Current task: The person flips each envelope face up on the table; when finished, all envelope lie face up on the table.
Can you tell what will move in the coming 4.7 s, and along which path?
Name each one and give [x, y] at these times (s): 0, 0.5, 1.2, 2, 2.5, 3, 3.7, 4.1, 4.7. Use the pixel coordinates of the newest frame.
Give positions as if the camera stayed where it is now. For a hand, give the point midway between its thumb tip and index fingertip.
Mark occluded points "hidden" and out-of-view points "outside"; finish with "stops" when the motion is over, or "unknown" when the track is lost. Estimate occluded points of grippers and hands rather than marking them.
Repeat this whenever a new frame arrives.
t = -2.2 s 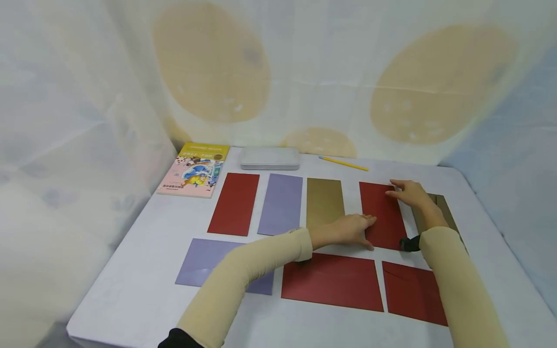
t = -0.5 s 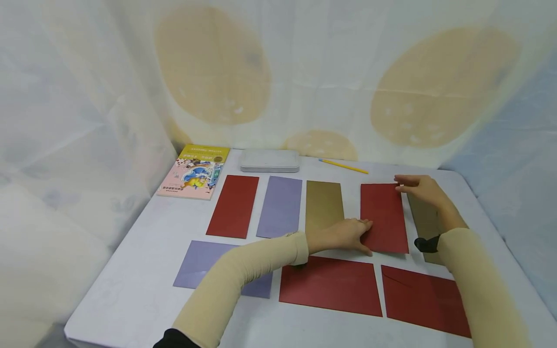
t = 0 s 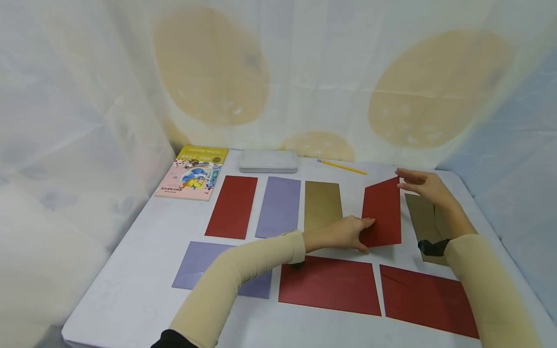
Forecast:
red envelope: [382, 214] [383, 210] [378, 211] [369, 209] [375, 216] [379, 218] stops
left hand: [373, 236] [377, 235] [379, 225] [364, 220] [364, 228] [364, 235] [369, 247] [370, 249] [351, 244]
right hand: [399, 176] [398, 174] [388, 172] [384, 193] [383, 205] [384, 208] [387, 222] [388, 222] [375, 209]

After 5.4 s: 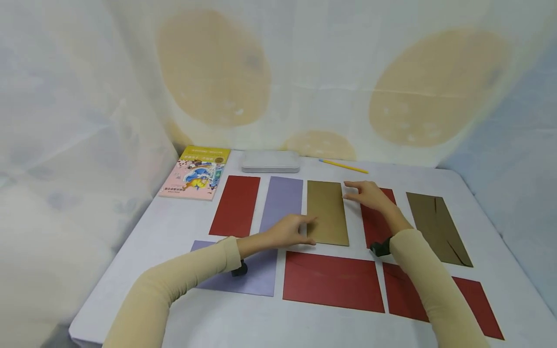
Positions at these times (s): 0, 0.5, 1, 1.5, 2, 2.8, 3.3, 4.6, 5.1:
gold envelope: [326, 212] [327, 212] [326, 212] [330, 210] [334, 207] [337, 205] [332, 206] [326, 209] [329, 211]
left hand: [318, 231] [319, 229] [318, 230] [321, 230] [326, 230] [332, 229] [334, 219] [316, 221] [315, 228]
right hand: [345, 190] [338, 187] [342, 183] [350, 177] [352, 172] [348, 168] [341, 167] [340, 196] [340, 197]

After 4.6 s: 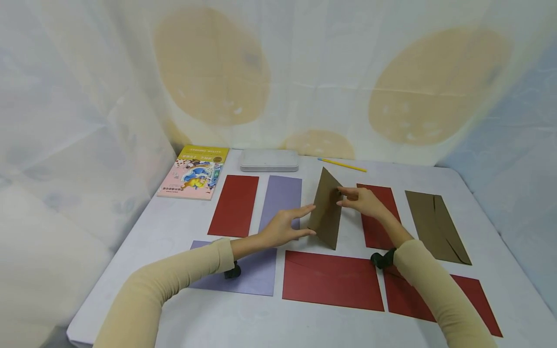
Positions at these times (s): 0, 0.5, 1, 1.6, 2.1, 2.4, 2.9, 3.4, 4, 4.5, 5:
left hand: [315, 221] [314, 228] [316, 232] [315, 236] [318, 234] [318, 233] [296, 227] [276, 225] [270, 223] stops
right hand: [339, 196] [339, 197] [340, 198] [343, 203] [345, 211] [344, 210] [332, 199] [311, 187] [298, 183] [295, 181] [295, 179]

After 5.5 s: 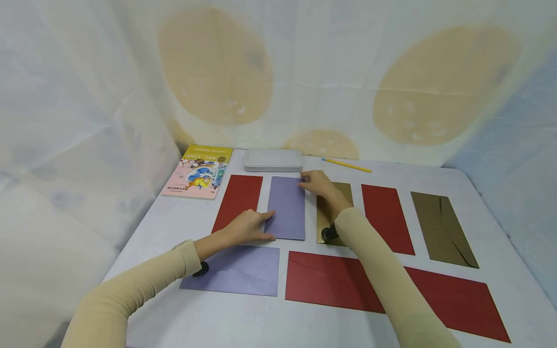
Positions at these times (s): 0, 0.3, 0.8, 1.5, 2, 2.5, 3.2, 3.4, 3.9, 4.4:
lavender envelope: [285, 208] [285, 206] [285, 204] [287, 200] [286, 200] [283, 200] [278, 195] [274, 194] [270, 195] [275, 199]
left hand: [277, 226] [277, 225] [275, 224] [276, 224] [275, 224] [280, 215] [272, 211] [266, 209] [259, 207] [261, 211]
right hand: [300, 179] [300, 179] [302, 174] [304, 162] [299, 160] [296, 159] [294, 159] [294, 165] [288, 189] [290, 198]

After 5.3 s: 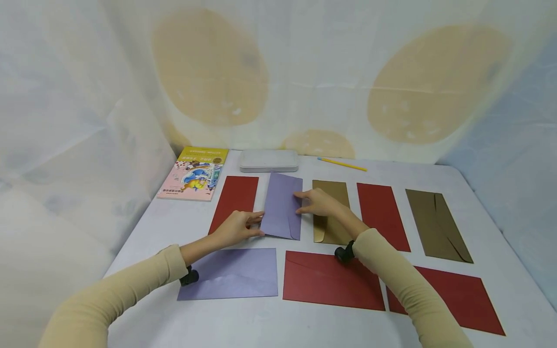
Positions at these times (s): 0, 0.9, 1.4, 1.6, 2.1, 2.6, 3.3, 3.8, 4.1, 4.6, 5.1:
left hand: [265, 224] [272, 230] [269, 230] [261, 230] [236, 226] [221, 224] stops
right hand: [296, 203] [299, 212] [297, 208] [293, 203] [274, 196] [257, 193] [253, 182] [252, 182] [252, 182] [255, 177] [255, 170]

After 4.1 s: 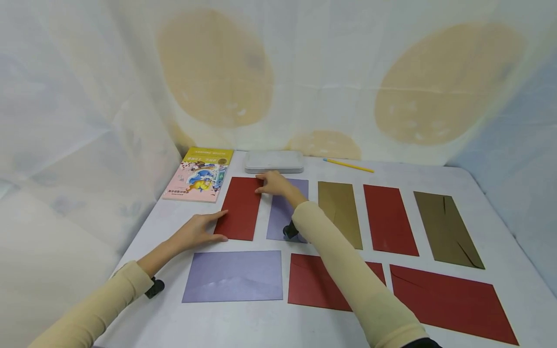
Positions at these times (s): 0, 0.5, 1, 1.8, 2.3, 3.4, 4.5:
red envelope: [239, 208] [239, 208] [239, 206] [248, 197] [244, 201] [237, 201] [236, 208]
left hand: [229, 226] [230, 227] [229, 226] [241, 223] [237, 219] [229, 215] [219, 223]
right hand: [257, 184] [259, 178] [260, 171] [258, 160] [254, 163] [252, 168] [251, 200]

